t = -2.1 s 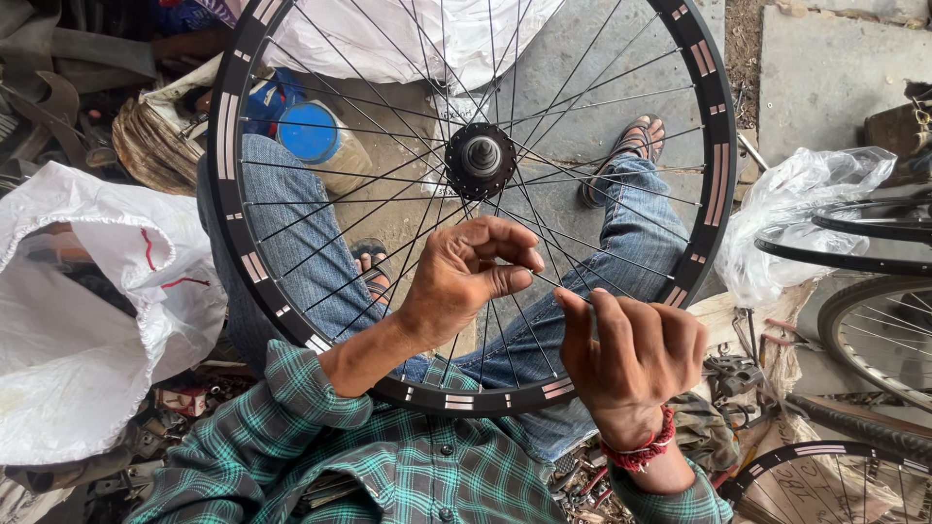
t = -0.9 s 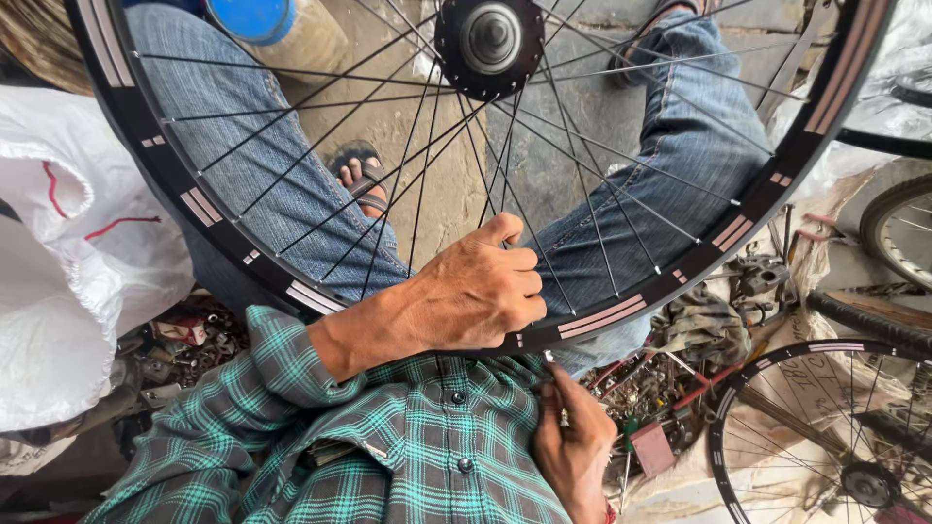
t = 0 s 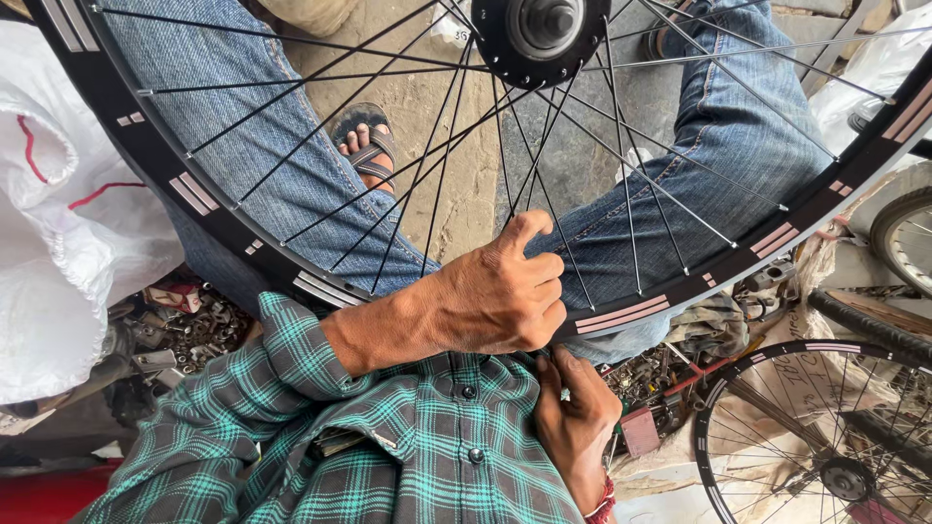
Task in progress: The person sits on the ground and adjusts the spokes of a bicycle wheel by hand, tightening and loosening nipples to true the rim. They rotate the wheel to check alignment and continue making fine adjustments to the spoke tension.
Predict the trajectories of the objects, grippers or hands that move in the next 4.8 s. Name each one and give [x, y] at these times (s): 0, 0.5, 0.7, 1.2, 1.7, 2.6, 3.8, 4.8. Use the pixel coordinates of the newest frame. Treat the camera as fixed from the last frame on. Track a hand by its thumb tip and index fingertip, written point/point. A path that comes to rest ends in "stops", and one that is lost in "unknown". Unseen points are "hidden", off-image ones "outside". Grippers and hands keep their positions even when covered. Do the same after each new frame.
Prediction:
black spoked bicycle wheel: [536, 26] [533, 26] [528, 24] [516, 8] outside outside outside outside
left hand: [544, 319]/[521, 310] [542, 321]/[519, 312] [543, 313]/[522, 311] [534, 334]/[573, 314] [528, 327]/[585, 305] [554, 339]/[593, 298] [548, 328]/[591, 312] [550, 320]/[578, 329]
right hand: [545, 361]/[553, 348] [548, 356]/[557, 345] [546, 356]/[554, 349] [548, 359]/[555, 351] [555, 361]/[555, 346] [538, 363]/[543, 348] [543, 374]/[536, 355] [538, 368]/[528, 349]

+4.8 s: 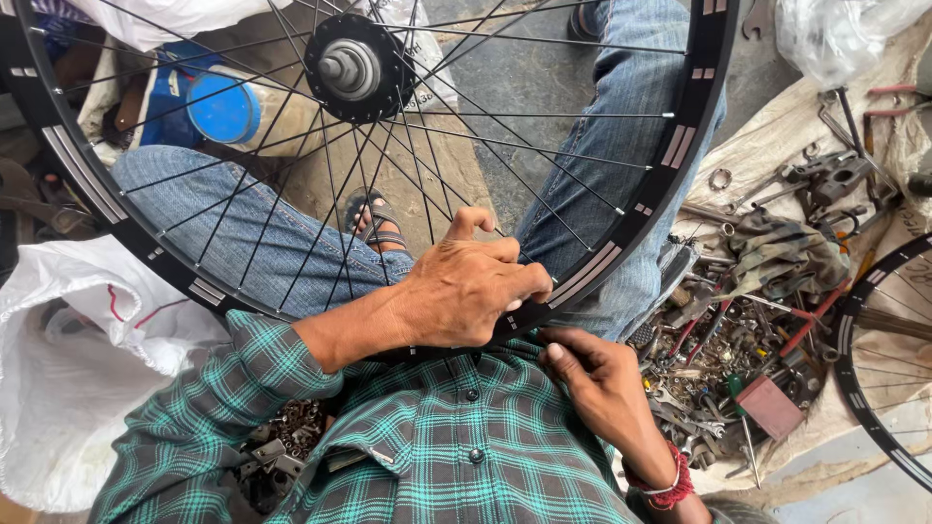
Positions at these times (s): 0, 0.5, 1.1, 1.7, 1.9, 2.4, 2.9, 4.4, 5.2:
left hand: [516, 300]/[539, 297] [515, 309]/[551, 300] [516, 304]/[547, 302] [507, 301]/[545, 291] [510, 309]/[546, 293] [511, 311]/[552, 302] [513, 312]/[540, 308] [511, 310]/[551, 293] [501, 308]/[555, 261]
right hand: [553, 350]/[542, 336] [546, 355]/[545, 344] [552, 351]/[543, 340] [546, 356]/[544, 351] [548, 356]/[543, 348] [552, 361]/[540, 346] [562, 357]/[545, 336] [669, 309]/[681, 283] [432, 216]/[442, 187]

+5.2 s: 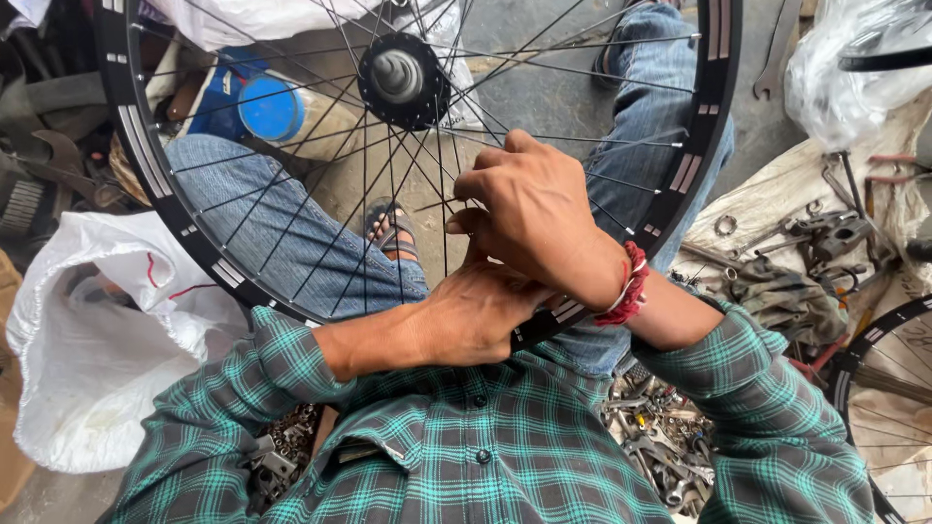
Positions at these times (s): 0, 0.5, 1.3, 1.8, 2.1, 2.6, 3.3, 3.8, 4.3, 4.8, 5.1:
loose black spoke with silver tip: [502, 183] [575, 157] [580, 159] stops
left hand: [511, 324]/[567, 282] [502, 326]/[556, 306] [512, 327]/[562, 297] [517, 324]/[548, 311] [514, 328]/[558, 305] [513, 330]/[560, 297] [512, 337]/[550, 314] [515, 330]/[554, 310] [511, 322]/[544, 308] [509, 333]/[556, 298] [509, 331]/[558, 297]
right hand: [455, 228]/[467, 202] [439, 234]/[466, 197] [439, 235]/[471, 194] [443, 232]/[475, 197] [441, 234]/[477, 197] [440, 233]/[476, 199] [439, 235]/[473, 199] [450, 246]/[459, 206] [439, 245]/[477, 197] stops

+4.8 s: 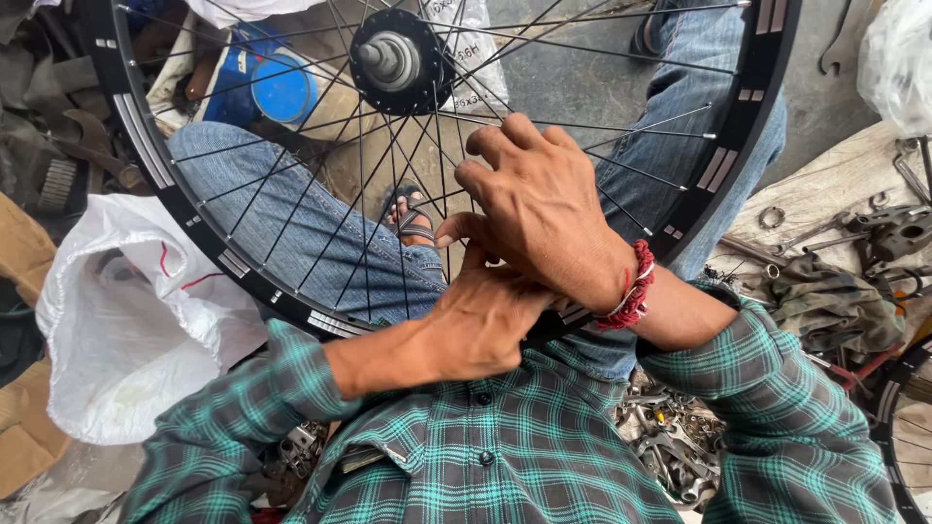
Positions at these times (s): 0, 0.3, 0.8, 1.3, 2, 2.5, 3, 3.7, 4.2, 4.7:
left hand: [516, 327]/[567, 293] [516, 326]/[568, 293] [523, 328]/[581, 289] [517, 327]/[575, 294] [522, 324]/[572, 303] [530, 318]/[582, 293] [531, 322]/[577, 302] [503, 304]/[542, 284] [513, 302]/[544, 285] [517, 306]/[547, 294]
right hand: [442, 234]/[478, 187] [443, 235]/[480, 186] [443, 234]/[480, 190] [445, 232]/[483, 188] [443, 234]/[482, 189] [443, 233]/[481, 189] [442, 236]/[480, 191] [459, 223]/[480, 194] [525, 210]/[558, 197] [724, 92]/[770, 92]

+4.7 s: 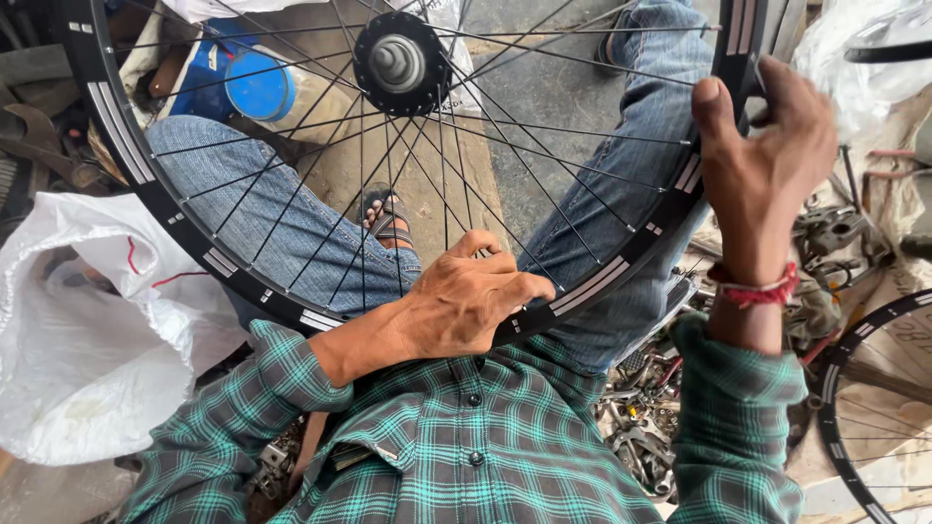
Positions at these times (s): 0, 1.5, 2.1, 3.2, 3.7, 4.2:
black spoked bicycle wheel: [400, 64] [388, 85] [410, 69] [562, 91] [570, 123] [625, 140]
left hand: [516, 302]/[548, 289] [522, 300]/[550, 292] [537, 289]/[561, 283] [617, 359]/[614, 347] [223, 94]/outside [419, 122]/[355, 67]
right hand: [707, 99]/[743, 101] [824, 162]/[807, 152] [706, 262]/[720, 267] [540, 82]/[533, 53] [661, 54]/[631, 19] [705, 96]/[694, 71]

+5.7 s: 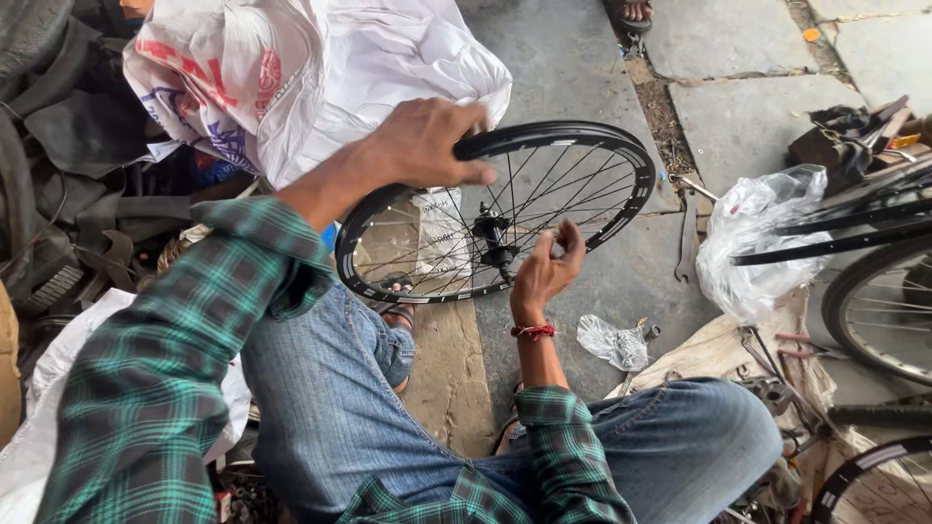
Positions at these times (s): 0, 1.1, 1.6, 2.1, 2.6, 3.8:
black spoked bicycle wheel: [495, 233] [527, 201] [522, 188] [515, 184] [509, 184] [534, 152]
left hand: [491, 184]/[476, 136] [497, 173]/[533, 87] [507, 185]/[539, 100] [512, 190]/[543, 107] [495, 169]/[522, 96] [379, 47]/[388, 66]
right hand: [549, 232]/[561, 220] [537, 133]/[522, 131] [540, 130]/[537, 131] [539, 137]/[545, 133] [520, 123]/[525, 112] [514, 161]/[578, 126]

